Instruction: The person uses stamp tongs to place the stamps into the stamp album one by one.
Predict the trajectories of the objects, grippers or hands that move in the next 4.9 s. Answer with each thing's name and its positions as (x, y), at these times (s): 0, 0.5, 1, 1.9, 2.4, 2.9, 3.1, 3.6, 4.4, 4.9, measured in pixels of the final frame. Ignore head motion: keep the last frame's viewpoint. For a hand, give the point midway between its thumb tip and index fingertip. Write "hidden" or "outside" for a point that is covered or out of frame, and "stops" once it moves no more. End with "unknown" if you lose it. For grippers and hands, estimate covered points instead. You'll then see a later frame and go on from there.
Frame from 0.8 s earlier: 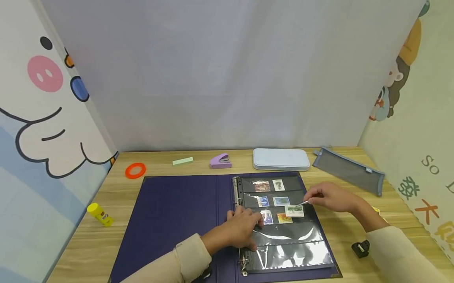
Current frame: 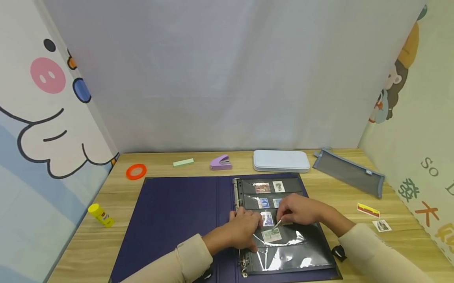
metal stamp tongs: (278, 224) (278, 228) (313, 202) (377, 207) (370, 204) (376, 209) (372, 210) (335, 204) (298, 219) (305, 226)
yellow and red stamp: (369, 211) (369, 211) (369, 210) (368, 210) (366, 215) (366, 215) (364, 217) (327, 211) (292, 229) (299, 237)
right hand: (275, 216) (274, 220) (309, 197) (369, 203) (362, 201) (367, 205) (363, 205) (330, 199) (294, 212) (300, 218)

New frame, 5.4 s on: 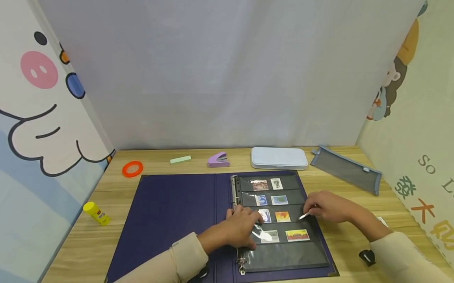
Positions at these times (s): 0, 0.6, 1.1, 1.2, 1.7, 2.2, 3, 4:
metal stamp tongs: (304, 215) (361, 206) (391, 217) (394, 219) (389, 221) (348, 204) (286, 223) (297, 217)
white stamp with dark picture: (382, 222) (382, 222) (382, 222) (382, 222) (374, 223) (338, 210) (280, 235) (281, 256)
left hand: (255, 230) (258, 248) (255, 253) stops
right hand: (300, 208) (352, 202) (382, 213) (386, 213) (380, 216) (342, 200) (283, 216) (293, 214)

